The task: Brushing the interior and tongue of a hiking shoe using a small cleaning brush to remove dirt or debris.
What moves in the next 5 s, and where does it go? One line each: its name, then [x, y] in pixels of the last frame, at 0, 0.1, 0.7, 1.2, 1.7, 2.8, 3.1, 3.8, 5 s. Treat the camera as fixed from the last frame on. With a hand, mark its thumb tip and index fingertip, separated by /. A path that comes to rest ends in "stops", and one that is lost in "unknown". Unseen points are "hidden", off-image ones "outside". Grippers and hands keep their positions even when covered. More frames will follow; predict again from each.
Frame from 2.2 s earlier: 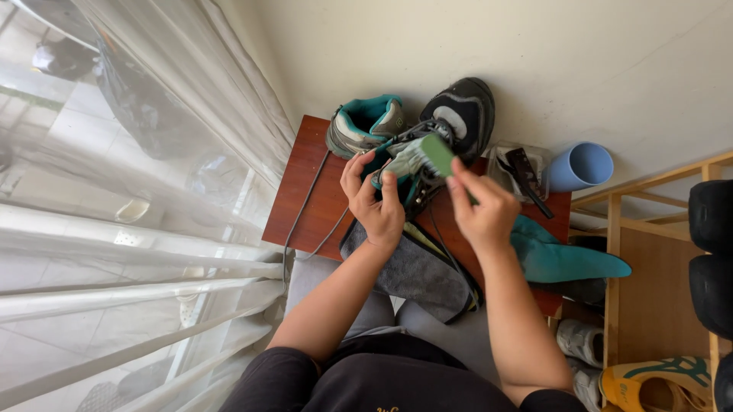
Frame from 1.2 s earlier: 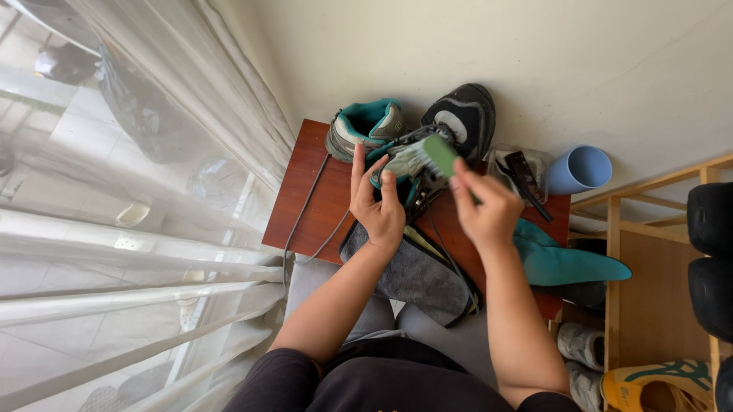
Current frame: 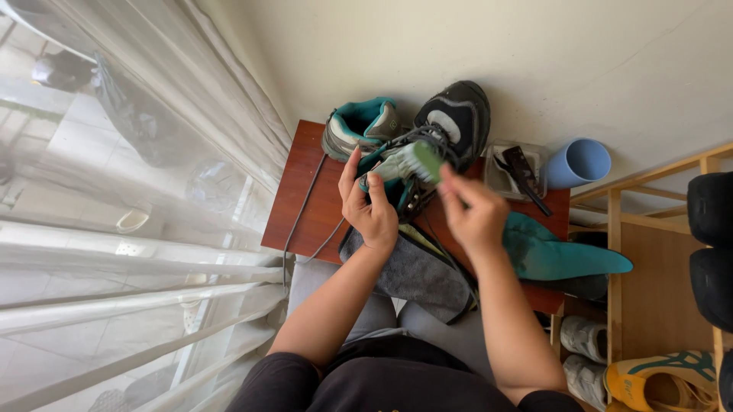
green cleaning brush with white bristles: [431, 164] [442, 155] [540, 179] [496, 200] [420, 196] [487, 215] [464, 233] [431, 258] [503, 176]
black and grey hiking shoe with teal lining: [431, 144] [426, 143] [407, 147] [406, 147] [409, 150] [429, 158] [427, 158] [409, 156] [398, 155]
left hand: [370, 174]/[382, 165] [371, 175]/[383, 166] [335, 183]/[355, 184] [341, 173]/[338, 163] [369, 190]/[358, 182] [391, 208]/[386, 208] [387, 205]/[387, 199] [384, 193]/[382, 194] [367, 195]/[369, 195]
right hand: [439, 183]/[440, 176] [452, 177]/[454, 164] [546, 199]/[548, 183] [465, 207]/[475, 212] [378, 219]/[416, 209] [450, 226]/[447, 212] [435, 230]/[435, 209] [417, 231]/[418, 244] [515, 183]/[511, 176]

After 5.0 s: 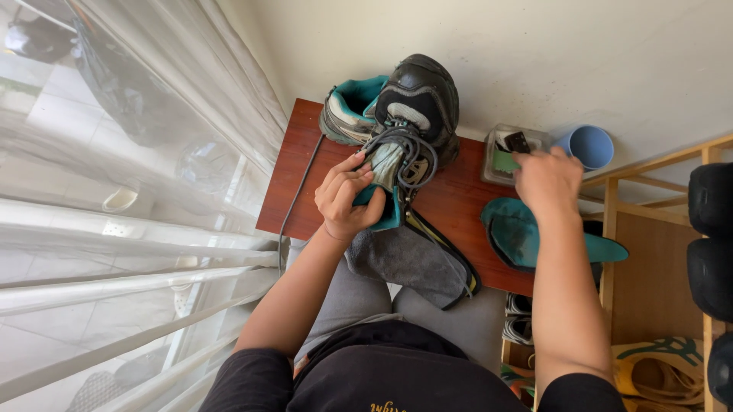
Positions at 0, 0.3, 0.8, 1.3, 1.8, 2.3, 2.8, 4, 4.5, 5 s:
green cleaning brush with white bristles: [507, 164] [519, 166] [522, 153] [417, 174] [430, 156] [426, 169] [449, 143] [420, 182] [455, 141] [457, 141]
black and grey hiking shoe with teal lining: [405, 137] [404, 137] [405, 138] [404, 138] [406, 137] [420, 141] [425, 140] [428, 147] [431, 144] [434, 142]
left hand: [372, 179]/[373, 179] [373, 183]/[373, 180] [377, 184]/[374, 181] [375, 183]/[373, 182] [374, 181]/[374, 182] [377, 182]/[379, 189] [377, 176]/[382, 187] [387, 181]/[394, 193] stops
right hand: [519, 170]/[515, 163] [529, 181]/[534, 164] [537, 167]/[527, 168] [432, 184]/[435, 172] [446, 159]/[450, 151] [442, 161]/[440, 157] [450, 144]/[478, 126] [441, 176]/[453, 181] [478, 147]/[489, 151] [484, 126]/[494, 145]

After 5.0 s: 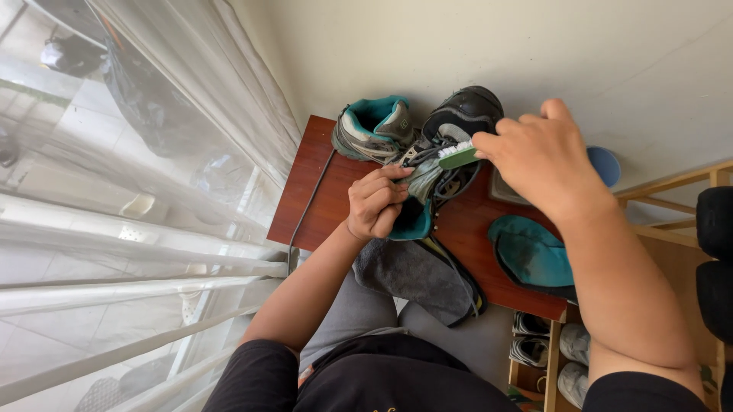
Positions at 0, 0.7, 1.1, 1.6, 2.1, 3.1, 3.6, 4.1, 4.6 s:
green cleaning brush with white bristles: [464, 156] [476, 136] [466, 148] [438, 178] [486, 133] [432, 188] [471, 136] [455, 158] [458, 159]
right hand: [491, 142]/[500, 161] [447, 146]/[478, 135] [445, 146]/[487, 143] [424, 181]/[458, 164] [461, 124]/[503, 126] [407, 195]/[441, 177] [440, 144]/[480, 126] [430, 161]/[471, 147] [436, 156]/[476, 147]

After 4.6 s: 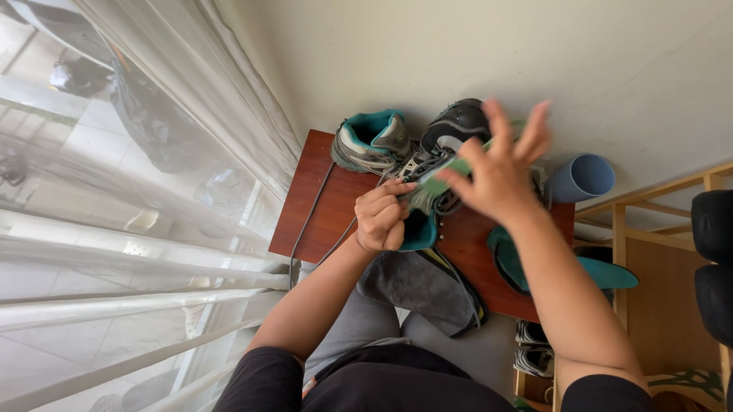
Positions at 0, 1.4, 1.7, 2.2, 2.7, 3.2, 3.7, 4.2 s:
green cleaning brush with white bristles: [454, 171] [469, 158] [443, 185] [484, 147] [448, 179] [472, 156] [461, 166] [452, 177]
right hand: [432, 168]/[470, 158] [446, 152]/[488, 144] [421, 184]/[458, 175] [462, 137]/[500, 149] [426, 175]/[465, 169] [451, 146]/[493, 150] [443, 157]/[482, 162] [432, 173]/[469, 168]

